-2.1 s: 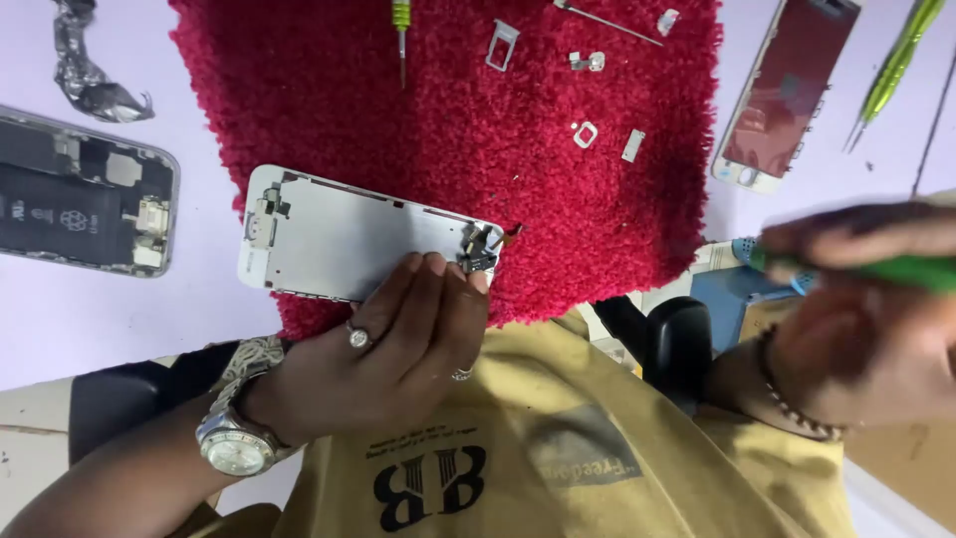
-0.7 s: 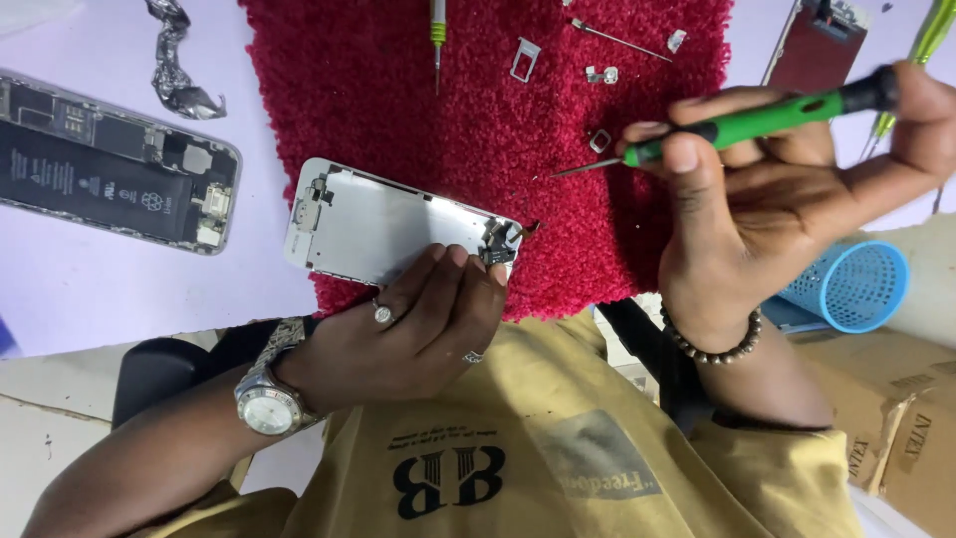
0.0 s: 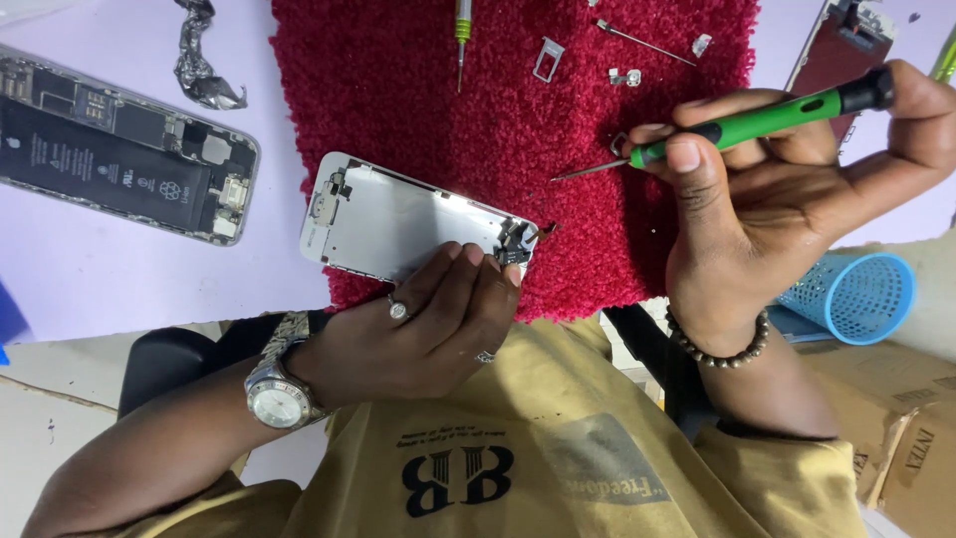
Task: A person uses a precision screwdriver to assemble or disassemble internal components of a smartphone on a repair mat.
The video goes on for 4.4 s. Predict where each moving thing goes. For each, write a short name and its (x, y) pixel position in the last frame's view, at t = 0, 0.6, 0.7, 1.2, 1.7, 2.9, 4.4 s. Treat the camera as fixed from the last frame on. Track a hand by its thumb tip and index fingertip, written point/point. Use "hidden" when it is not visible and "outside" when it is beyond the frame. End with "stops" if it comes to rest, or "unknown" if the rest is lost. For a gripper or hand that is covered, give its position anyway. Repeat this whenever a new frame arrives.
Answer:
green and black precision screwdriver: (732, 130) (727, 232) (711, 219) (692, 209) (699, 240) (668, 180) (663, 183)
left hand: (508, 306)/(516, 273) (509, 295)/(509, 272) (508, 298)/(510, 273) (501, 299)/(506, 268) (500, 306)/(507, 268) (496, 298)/(507, 269) (485, 299)/(504, 269)
right hand: (731, 180)/(922, 156) (704, 225)/(893, 213) (693, 220)/(882, 201) (674, 223)/(855, 202) (671, 244)/(864, 231) (617, 175)/(787, 108) (610, 180)/(781, 114)

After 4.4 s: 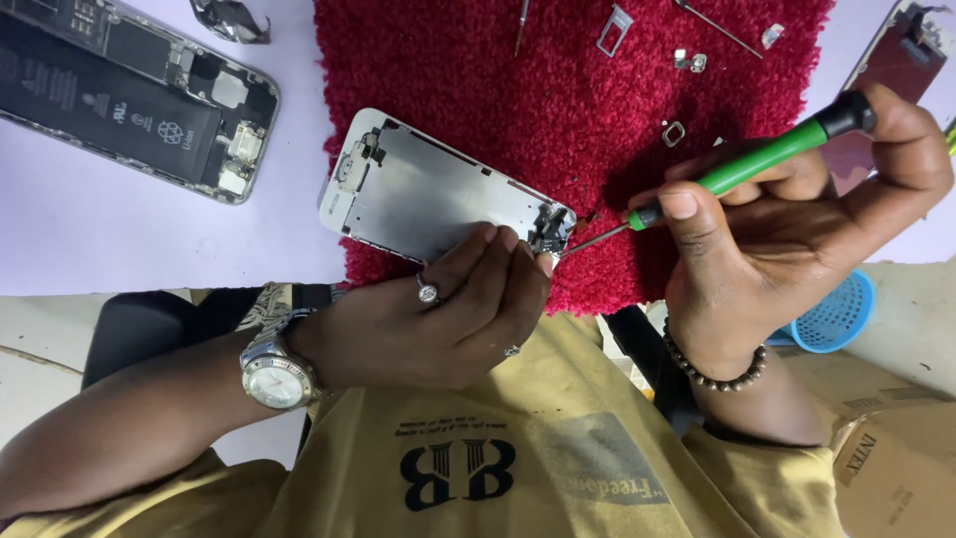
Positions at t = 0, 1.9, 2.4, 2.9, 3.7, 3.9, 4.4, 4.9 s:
green and black precision screwdriver: (724, 179) hidden hidden (614, 292) (618, 291) (644, 306) (642, 310) (632, 304)
left hand: (518, 287)/(541, 256) (525, 302)/(535, 262) (518, 310)/(534, 263) (528, 299)/(534, 264) (516, 301)/(534, 257) (512, 301)/(534, 259) (510, 296)/(534, 259) (519, 298)/(535, 260)

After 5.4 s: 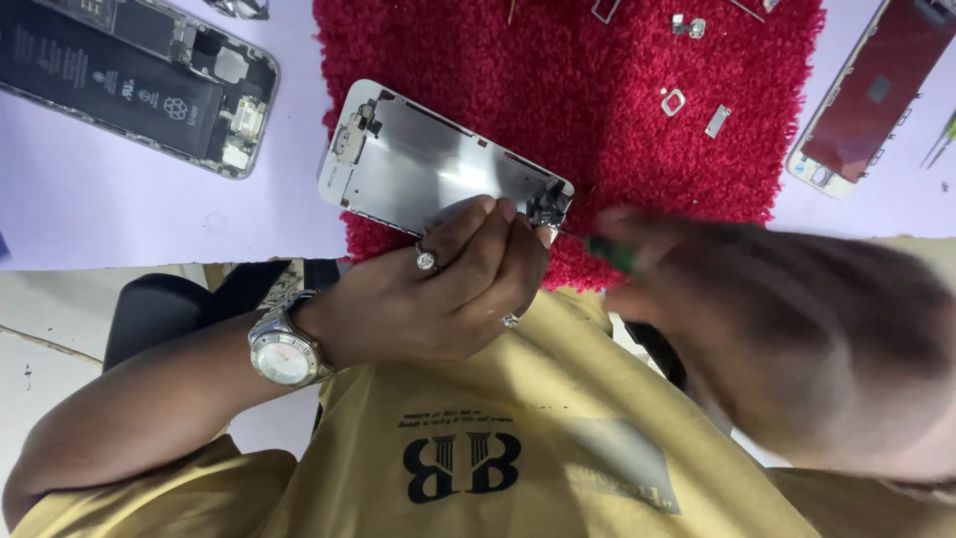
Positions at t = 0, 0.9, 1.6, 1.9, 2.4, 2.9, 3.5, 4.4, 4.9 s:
white phone screen assembly with silver backplate: (444, 167) (448, 164) (466, 199) (482, 203) (570, 232) (589, 211) (591, 202) (617, 206) (642, 224)
green and black precision screwdriver: (624, 260) (839, 186) outside stops
left hand: (511, 262)/(529, 228) (536, 256)/(540, 229) (475, 261)/(522, 119) (504, 241)/(488, 153) (601, 240)/(498, 139) (616, 237)/(522, 184) (567, 202)/(531, 153) (551, 209)/(560, 191) (571, 253)/(583, 250)
right hand: (604, 278)/(610, 219) (792, 202)/(700, 172) unknown

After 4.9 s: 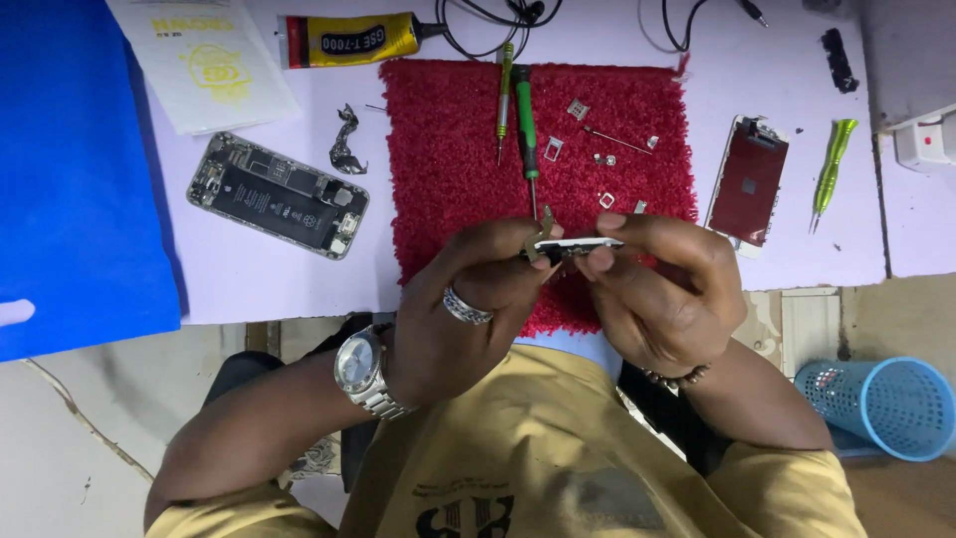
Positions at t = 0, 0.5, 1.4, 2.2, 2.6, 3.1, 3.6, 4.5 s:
white phone screen assembly with silver backplate: (574, 250) (580, 295) (563, 303) (515, 300) (541, 293) (528, 266) (519, 262) (509, 259)
left hand: (541, 273)/(544, 265) (539, 316)/(546, 275) (563, 313)/(569, 280) (539, 290)/(533, 278) (546, 306)/(537, 271) (523, 273)/(527, 251) (522, 271)/(521, 244) (519, 267)/(519, 244)
right hand: (585, 262)/(601, 260) (609, 310)/(616, 304) (598, 327)/(636, 343) (631, 129)/(623, 142) (652, 126)/(661, 138) (624, 250)/(666, 231) (598, 251)/(634, 227) (596, 261)/(618, 253)

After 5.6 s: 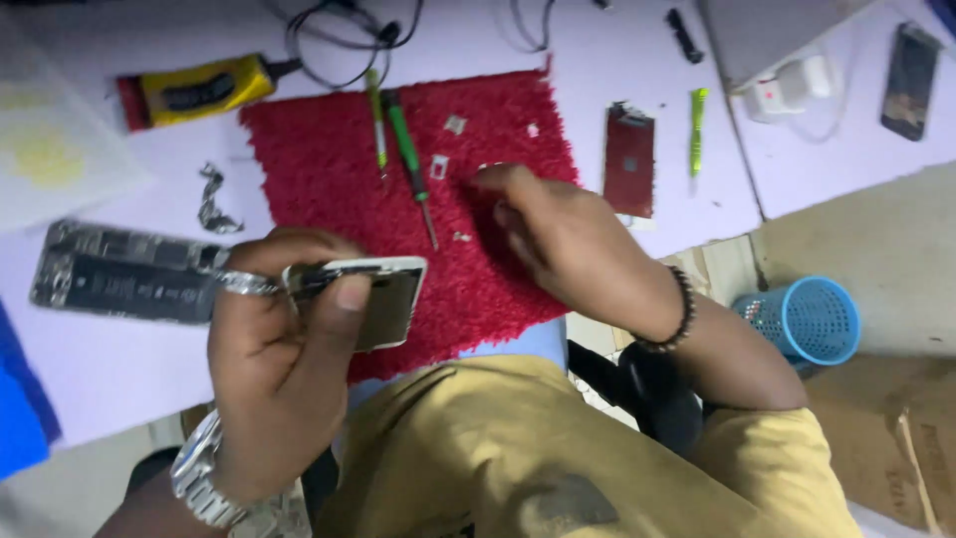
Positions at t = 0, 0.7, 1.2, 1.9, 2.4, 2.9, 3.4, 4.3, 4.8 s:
white phone screen assembly with silver backplate: (363, 302) (396, 307) (434, 286) (415, 287) (416, 287) (413, 289) (411, 292) (323, 334) (340, 320)
left hand: (351, 283)/(332, 261) (388, 293)/(374, 269) (429, 299)/(424, 271) (422, 298)/(418, 269) (422, 296)/(421, 271) (418, 298)/(417, 276) (424, 299)/(416, 275) (385, 297)/(370, 312) (388, 296)/(348, 299)
right hand: (510, 226)/(479, 183) (492, 226)/(495, 186) (540, 278)/(535, 245) (477, 268)/(483, 265) (476, 269)/(487, 261) (475, 275)/(485, 271) (477, 281)/(488, 281) (523, 205)/(517, 159) (422, 154)/(469, 150)

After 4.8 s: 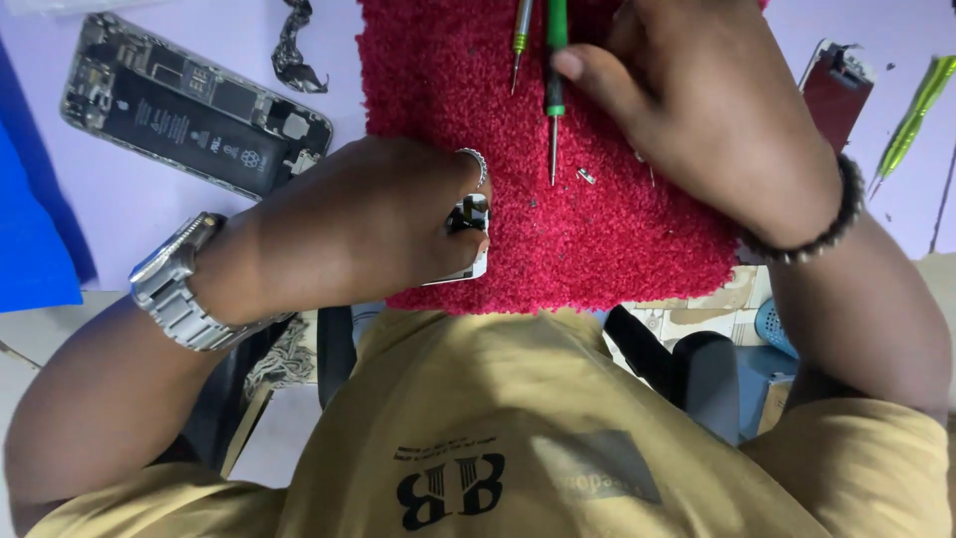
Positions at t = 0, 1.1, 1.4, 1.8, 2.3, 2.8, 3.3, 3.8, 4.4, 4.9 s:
green and black precision screwdriver: (556, 57) (869, 126) (876, 140) (859, 162) (836, 169) (838, 167) (820, 204) (672, 215) (646, 211) (648, 211)
left hand: (471, 233)/(425, 227) (467, 232)/(424, 234) (470, 240)/(473, 201) (468, 244)/(460, 198) (463, 245)/(460, 197) (470, 244)/(463, 200) (470, 233)/(463, 247) (482, 230)/(441, 231) stops
right hand: (561, 56)/(623, 67) (843, 134)/(883, 111) (825, 144)/outside (830, 166)/outside (828, 167)/outside (822, 179)/outside (782, 215)/(779, 184) (641, 218)/(810, 252) (621, 208)/(798, 213) (614, 206)/(798, 207)

